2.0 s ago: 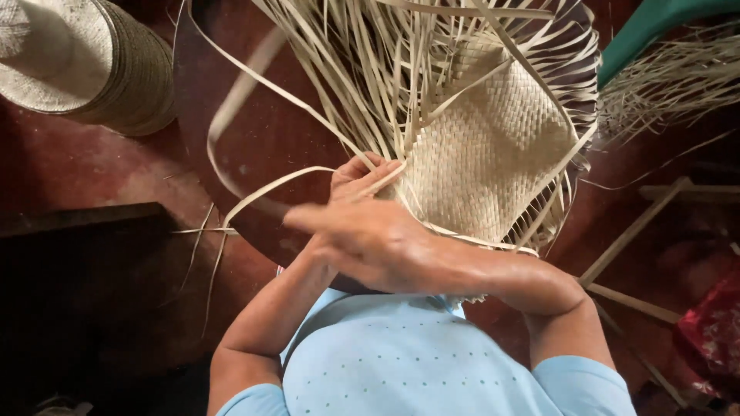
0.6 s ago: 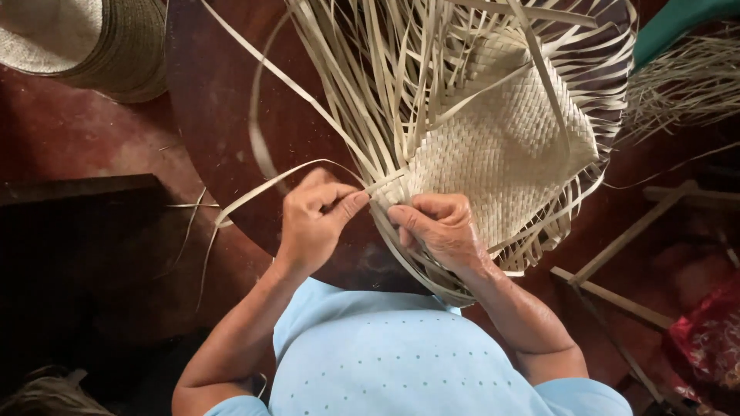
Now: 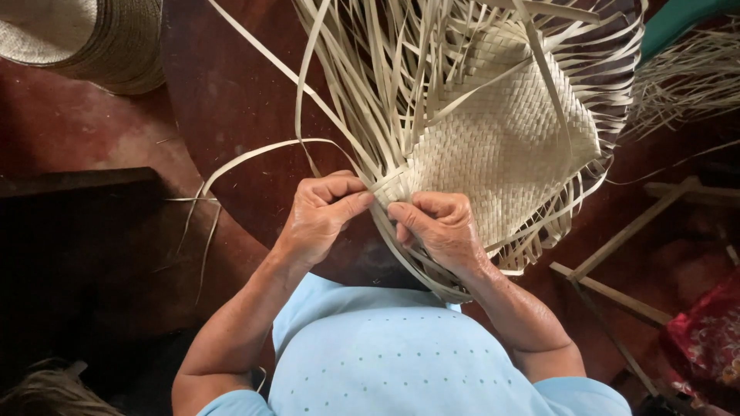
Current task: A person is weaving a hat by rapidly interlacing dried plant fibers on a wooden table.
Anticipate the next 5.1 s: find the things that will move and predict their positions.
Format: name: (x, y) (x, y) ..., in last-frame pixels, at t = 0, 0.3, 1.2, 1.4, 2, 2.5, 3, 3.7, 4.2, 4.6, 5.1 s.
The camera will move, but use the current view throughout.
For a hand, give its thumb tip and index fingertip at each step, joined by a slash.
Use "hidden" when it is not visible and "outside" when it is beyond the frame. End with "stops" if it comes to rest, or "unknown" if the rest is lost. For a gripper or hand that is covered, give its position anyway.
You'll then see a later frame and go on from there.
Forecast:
left hand: (377, 191)/(379, 194) (382, 194)/(384, 196) (388, 181)/(391, 179) (388, 179)/(387, 180) (391, 183)/(398, 185) (390, 184)/(395, 180) (390, 182)/(394, 181) (391, 185)/(394, 194) (390, 185)/(394, 184) (395, 179)/(389, 191) (399, 173)/(400, 186)
right hand: (387, 203)/(398, 234) (412, 188)/(417, 176) (383, 158)/(362, 160) (384, 155)/(363, 157) (392, 203)/(391, 206) (425, 221)/(413, 206) (412, 221)/(401, 225) (392, 177)/(378, 151) (381, 169)/(392, 173) (385, 155)/(406, 162) (406, 255)/(413, 251)

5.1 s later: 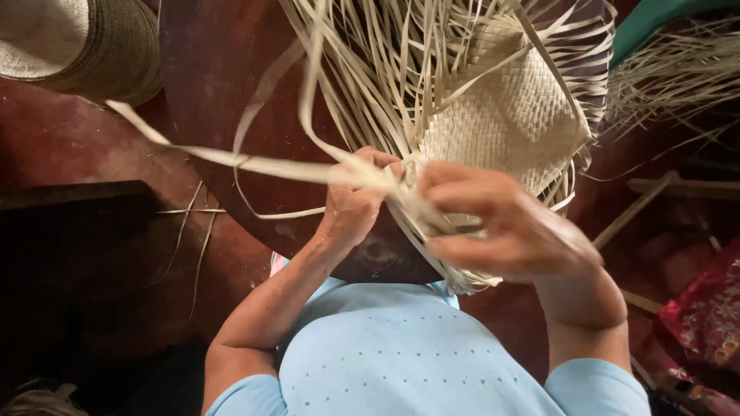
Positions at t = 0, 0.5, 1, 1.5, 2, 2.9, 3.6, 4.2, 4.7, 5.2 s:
left hand: (402, 163)/(403, 177) (402, 166)/(402, 175) (409, 172)/(401, 175) (403, 166)/(402, 173) (410, 159)/(400, 181) (413, 169)/(408, 170) (399, 154)/(394, 165) (405, 159)/(402, 170) (408, 156)/(409, 160) (387, 126)/(394, 133)
right hand: (416, 237)/(422, 234) (419, 202)/(422, 216) (427, 160)/(409, 154) (416, 148)/(401, 145) (418, 208)/(422, 204) (427, 155)/(427, 166) (416, 144)/(418, 148) (405, 129)/(411, 132) (464, 234)/(504, 163) (419, 231)/(444, 234)

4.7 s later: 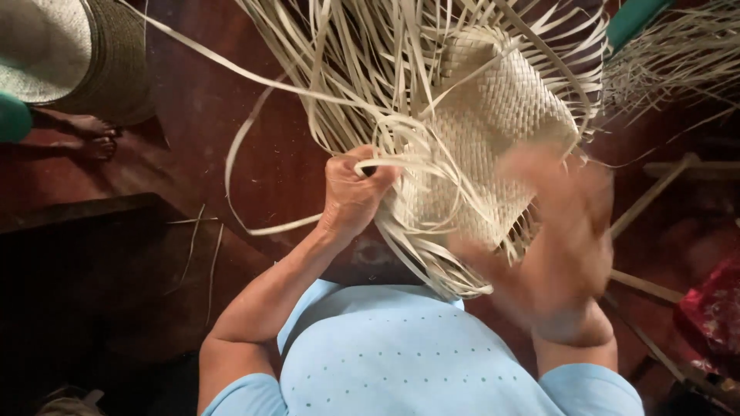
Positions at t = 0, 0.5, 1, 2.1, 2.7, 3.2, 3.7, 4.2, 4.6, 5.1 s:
left hand: (397, 164)/(399, 169) (374, 136)/(382, 143) (253, 19)/(235, 21) (404, 153)/(390, 145) (377, 231)/(372, 226) (273, 179)/(246, 191) (308, 180)/(293, 172) (373, 184)/(370, 183) (372, 191)/(371, 191) (370, 193)/(375, 190)
right hand: (444, 249)/(482, 176) (413, 238)/(438, 240) (417, 244)/(436, 236) (392, 165)/(399, 156) (400, 190)/(411, 193) (395, 189)/(422, 213) (400, 193)/(419, 224) (401, 192)/(419, 226) (402, 200)/(415, 223) (362, 174)/(361, 179)

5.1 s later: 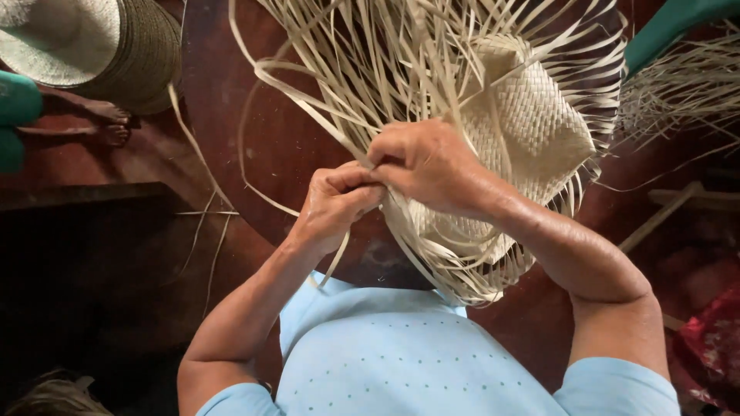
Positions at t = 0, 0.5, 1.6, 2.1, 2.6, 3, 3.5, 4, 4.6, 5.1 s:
left hand: (384, 192)/(389, 188) (391, 181)/(395, 180) (397, 176)/(401, 180) (387, 170)/(395, 177) (396, 179)/(398, 180) (398, 183)/(398, 181) (387, 182)/(388, 182) (384, 186)/(394, 183) (394, 181)/(396, 180) (403, 178)/(399, 173)
right hand: (378, 172)/(378, 176) (392, 153)/(374, 158) (422, 200)/(426, 210) (418, 221)/(412, 226) (418, 217)/(406, 221) (419, 166)/(401, 154) (437, 220)/(418, 220) (403, 218)/(433, 239) (405, 224)/(412, 224) (412, 181)/(410, 205)

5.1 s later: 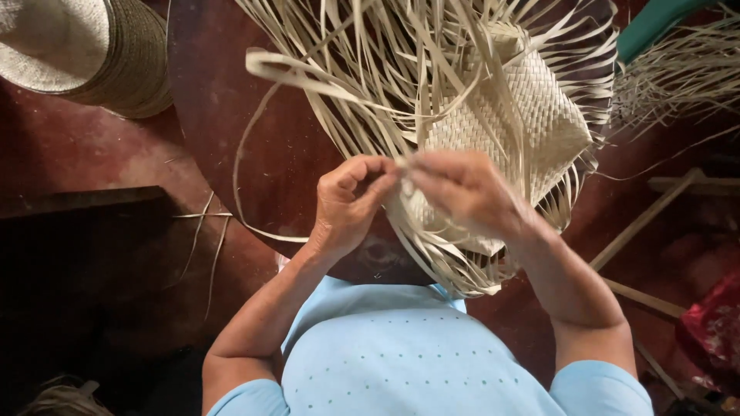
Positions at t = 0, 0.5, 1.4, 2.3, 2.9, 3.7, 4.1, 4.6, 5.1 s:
left hand: (399, 174)/(396, 169) (389, 168)/(390, 183) (400, 168)/(398, 182) (410, 172)/(407, 180) (402, 162)/(397, 172) (413, 159)/(415, 168) (412, 160)/(409, 170) (403, 151)/(410, 161) (409, 152)/(404, 167)
right hand: (409, 176)/(407, 201) (408, 160)/(408, 167) (432, 202)/(434, 208) (435, 140)/(418, 126) (403, 147)/(408, 146) (426, 186)/(424, 193) (432, 161)/(420, 156) (443, 168)/(443, 132) (407, 143)/(413, 140)

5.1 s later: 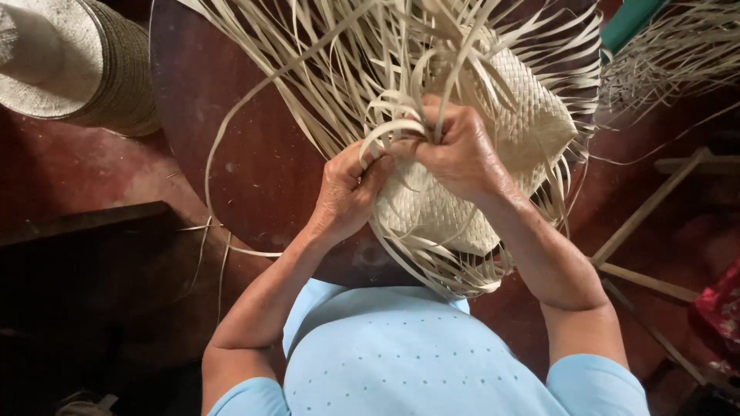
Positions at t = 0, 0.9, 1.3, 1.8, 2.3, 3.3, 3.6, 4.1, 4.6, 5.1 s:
partly woven straw hat with loose fibers: (481, 132) (474, 154) (447, 165) (405, 135) (432, 148) (441, 138) (435, 151) (438, 130) (445, 128) (442, 125)
left hand: (390, 156)/(387, 171) (385, 179)/(388, 169) (358, 164)/(355, 170) (332, 154)/(339, 155) (384, 175)/(382, 175) (377, 182)/(381, 198) (384, 183)/(381, 199) (384, 173)/(375, 192) (187, 40)/(164, 53) (335, 244)/(368, 261)
right hand: (389, 146)/(394, 144) (611, 255)/(624, 211) (502, 248)/(510, 242) (466, 205)/(497, 160) (457, 265)/(476, 207) outside (459, 264)/(469, 239) (386, 228)/(411, 201) (406, 225)/(419, 221) (400, 240)/(421, 247)

